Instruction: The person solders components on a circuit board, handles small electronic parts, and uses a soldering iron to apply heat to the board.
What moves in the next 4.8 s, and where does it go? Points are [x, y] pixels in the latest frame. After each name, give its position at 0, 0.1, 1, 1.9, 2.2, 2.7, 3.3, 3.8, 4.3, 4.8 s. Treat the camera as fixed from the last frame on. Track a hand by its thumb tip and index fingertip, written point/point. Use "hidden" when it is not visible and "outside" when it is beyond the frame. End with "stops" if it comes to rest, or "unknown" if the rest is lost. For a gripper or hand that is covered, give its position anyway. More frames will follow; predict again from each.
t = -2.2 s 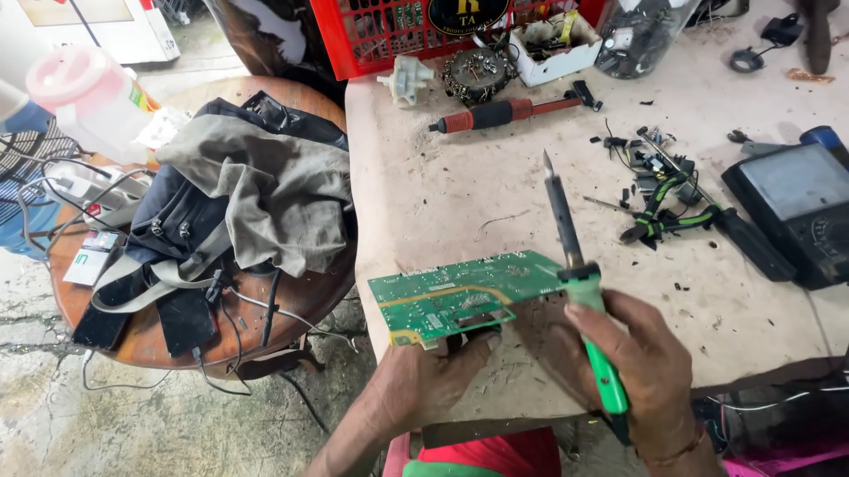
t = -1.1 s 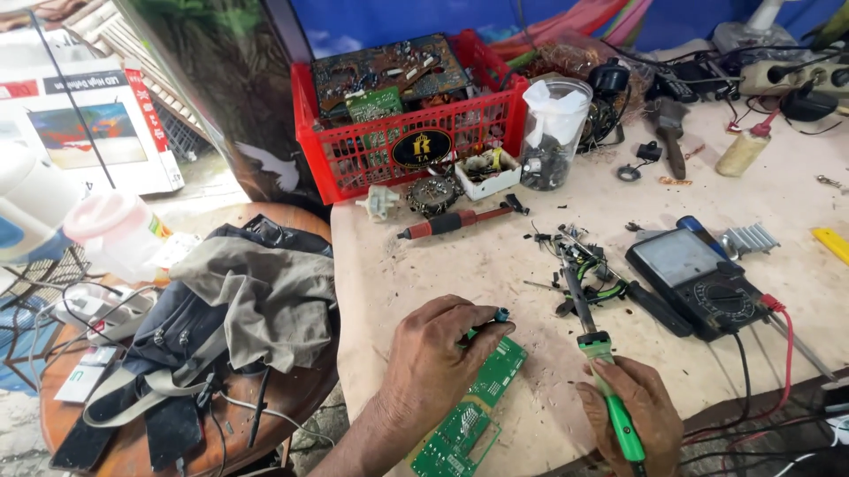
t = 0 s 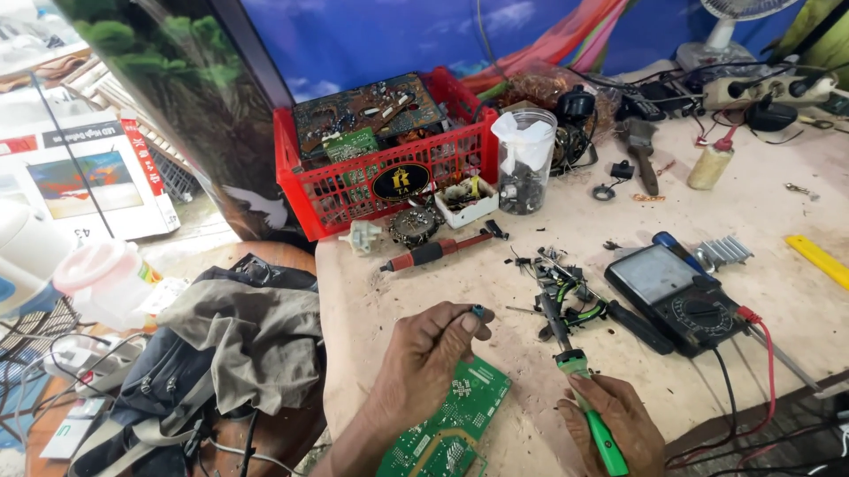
green-handled soldering iron: [573, 366] [576, 367] [580, 360] [577, 360] [578, 359] [574, 362] [570, 359] [586, 388] [781, 267] [770, 277]
small blue-black capacitor: [476, 313] [475, 312] [482, 320] [482, 335] [481, 334] [479, 324] [483, 241] [457, 303] [458, 306] [463, 306]
left hand: [469, 322]/[491, 324] [468, 318]/[494, 327] [483, 335]/[490, 327] [492, 343]/[481, 337] [492, 342]/[477, 337] [484, 334]/[479, 326] [485, 249]/[484, 239] [459, 312]/[461, 304] [456, 314]/[460, 310] [460, 314]/[467, 309]
right hand: [563, 411]/[572, 377] [566, 409]/[574, 377] [579, 373]/[592, 373] [569, 402]/[569, 373] [568, 401]/[571, 372] [566, 403]/[565, 370] [561, 390]/[564, 369] [583, 442]/[582, 405] [814, 304]/[771, 281] outside/[761, 280]

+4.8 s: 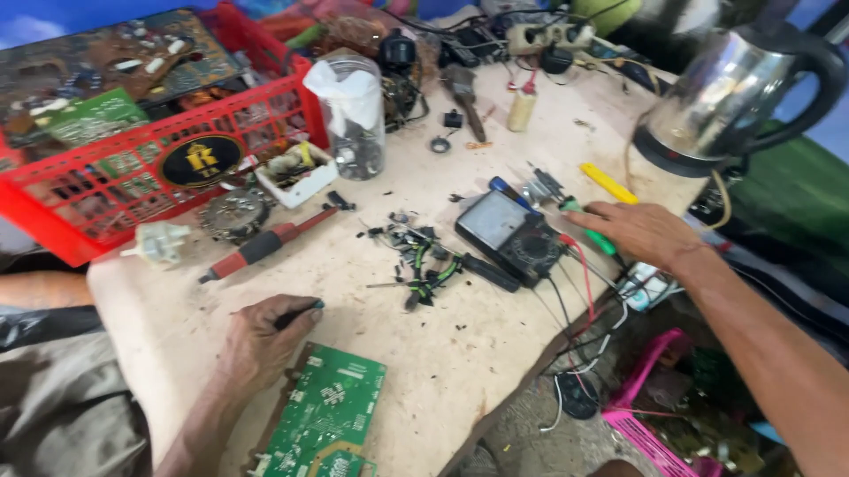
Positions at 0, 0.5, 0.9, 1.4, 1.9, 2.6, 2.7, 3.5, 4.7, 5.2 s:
small blue-black capacitor: [316, 306] [315, 308] [317, 305] [323, 314] [325, 319] [327, 317] [328, 318] hidden hidden hidden
thin metal pick tool: [386, 285] [386, 285] [387, 283] [388, 281] [372, 294] [351, 298] [352, 302] [350, 320] stops
left hand: [313, 317]/[321, 307] [314, 315]/[319, 307] [323, 312]/[325, 301] [321, 318]/[329, 302] [323, 323]/[331, 309] [318, 318]/[322, 324] [315, 323]/[319, 326] [316, 313]/[315, 330] stops
right hand: [633, 231]/[567, 212] [591, 223]/[585, 201] [389, 283]/[397, 287] [379, 277]/[375, 279] [368, 296]/[360, 292] [344, 307]/[344, 301] [345, 310]/[345, 305] [337, 325]/[341, 321] [345, 326]/[347, 321] [335, 326]/[339, 321]

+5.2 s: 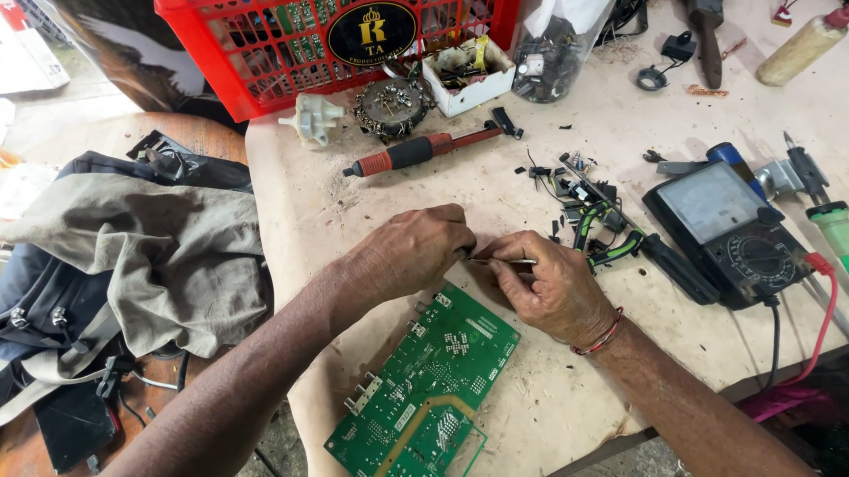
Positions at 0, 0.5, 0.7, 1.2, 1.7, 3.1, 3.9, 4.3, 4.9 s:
small blue-black capacitor: hidden hidden hidden [466, 245] [478, 223] [481, 228] [489, 246] stops
thin metal pick tool: [505, 261] [505, 266] [507, 268] [523, 256] [528, 246] [549, 246] [542, 263] [539, 264] [558, 256]
left hand: [462, 253]/[459, 250] [462, 252]/[457, 254] [459, 255]/[457, 256] [463, 254]/[463, 252] [484, 233]/[483, 207] [481, 234]/[485, 221] [486, 239]/[493, 237] [490, 250]/[490, 247] [485, 245]/[487, 241]
right hand: [490, 260]/[496, 256] [486, 263]/[492, 259] [489, 265]/[495, 262] [508, 253]/[515, 250] [513, 244]/[518, 240] [540, 249]/[547, 239] [534, 266]/[546, 253] [526, 265]/[540, 254] [545, 253]/[556, 247]

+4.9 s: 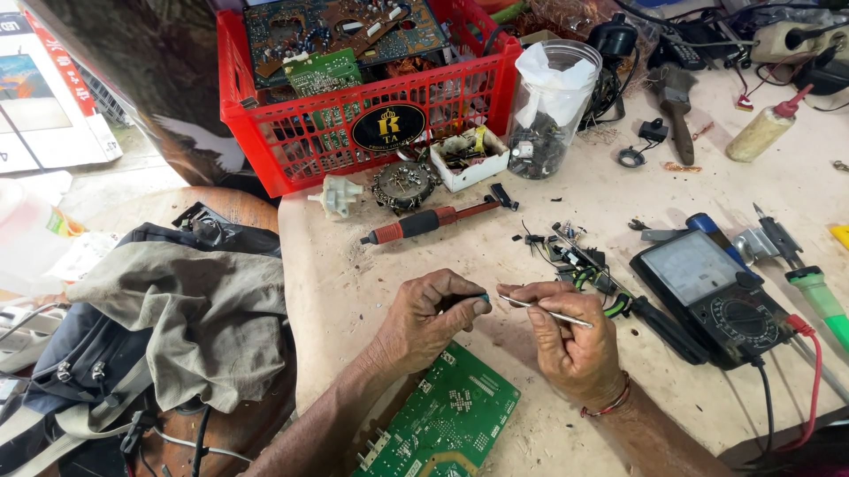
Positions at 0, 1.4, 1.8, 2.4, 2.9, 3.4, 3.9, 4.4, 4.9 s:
thin metal pick tool: [547, 313] [548, 302] [539, 307] [552, 308] [536, 321] stops
left hand: [481, 302]/[484, 299] [481, 302]/[484, 295] [484, 309]/[482, 302] [480, 304]/[479, 297] [479, 295]/[484, 302] [482, 295]/[482, 308] [477, 296]/[485, 310] [478, 295]/[486, 314] [479, 298]/[484, 320]
right hand: [535, 309]/[544, 304] [538, 304]/[545, 293] [527, 312]/[537, 301] [545, 305]/[549, 300] [523, 324]/[533, 313] [528, 324]/[526, 321] [531, 318]/[539, 312] [521, 320]/[530, 310] [525, 324]/[533, 317]

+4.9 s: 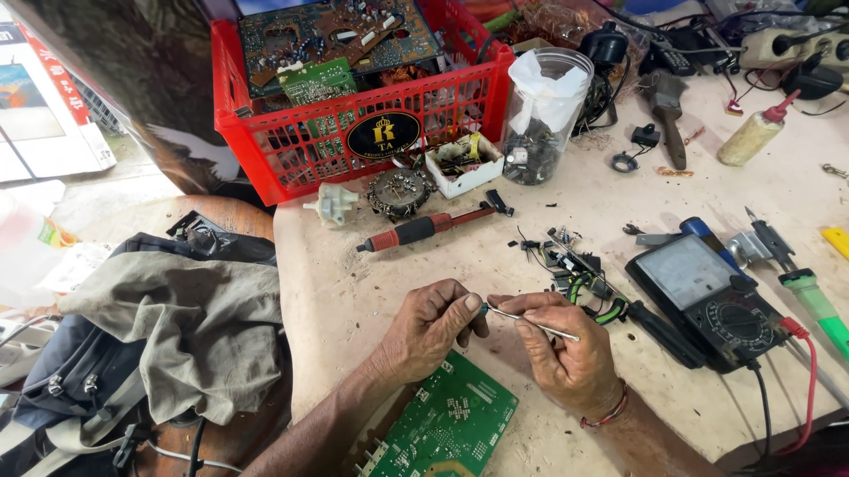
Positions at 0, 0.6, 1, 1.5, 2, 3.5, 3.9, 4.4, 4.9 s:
small blue-black capacitor: [482, 307] [479, 312] [483, 311] [486, 312] [487, 315] hidden [462, 284] [492, 133] hidden
left hand: [477, 299]/[482, 321] [474, 296]/[481, 331] [479, 304]/[486, 332] [481, 303]/[487, 336] [481, 306]/[488, 334] [480, 308]/[482, 318] [459, 285]/[459, 285] [477, 154]/[478, 155] [566, 18]/[578, 29]
right hand: [522, 325]/[530, 317] [520, 332]/[531, 324] [517, 329]/[527, 321] [522, 328]/[529, 317] [530, 323]/[535, 313] [529, 319]/[533, 303] [493, 328]/[491, 313] [494, 305]/[490, 296] [494, 305]/[495, 294]

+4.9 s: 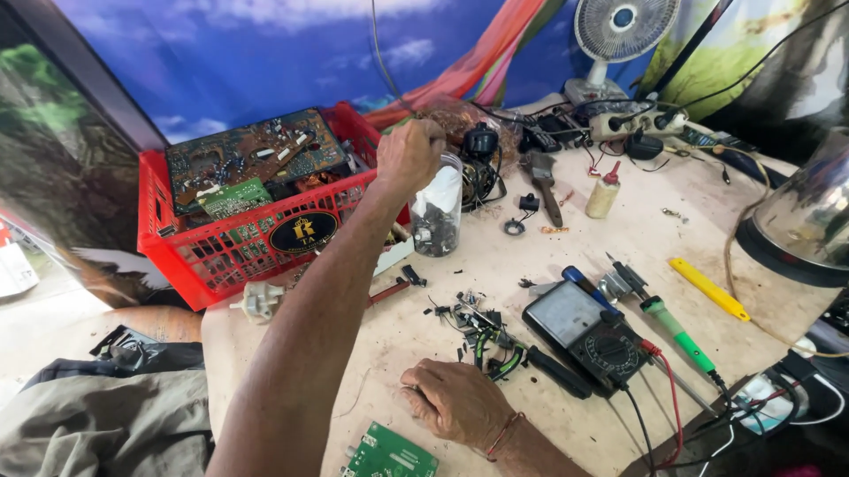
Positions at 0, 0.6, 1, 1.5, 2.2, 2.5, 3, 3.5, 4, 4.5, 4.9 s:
green circuit board: [390, 460] [390, 460] outside outside [476, 340] [519, 364] [518, 384] [508, 387] [519, 419] [533, 421] [502, 396]
thin metal pick tool: hidden hidden [428, 407] outside hidden hidden hidden hidden hidden hidden hidden
left hand: [433, 138]/[445, 144] [324, 457]/[332, 388] outside outside/[354, 465] [418, 347]/[475, 349] [482, 392]/[502, 369] [500, 390]/[491, 395] [515, 412]/[449, 412] [545, 473]/[538, 420] [548, 476]/[537, 429] [539, 449]/[528, 424]
right hand: [406, 394]/[407, 381] [400, 398]/[395, 394] [414, 413]/[411, 398] outside [557, 469]/[535, 456] [574, 454]/outside [562, 463]/[559, 457] [561, 467]/[558, 451] [563, 463]/[554, 432] [563, 465]/[558, 456] [560, 458]/[555, 457]

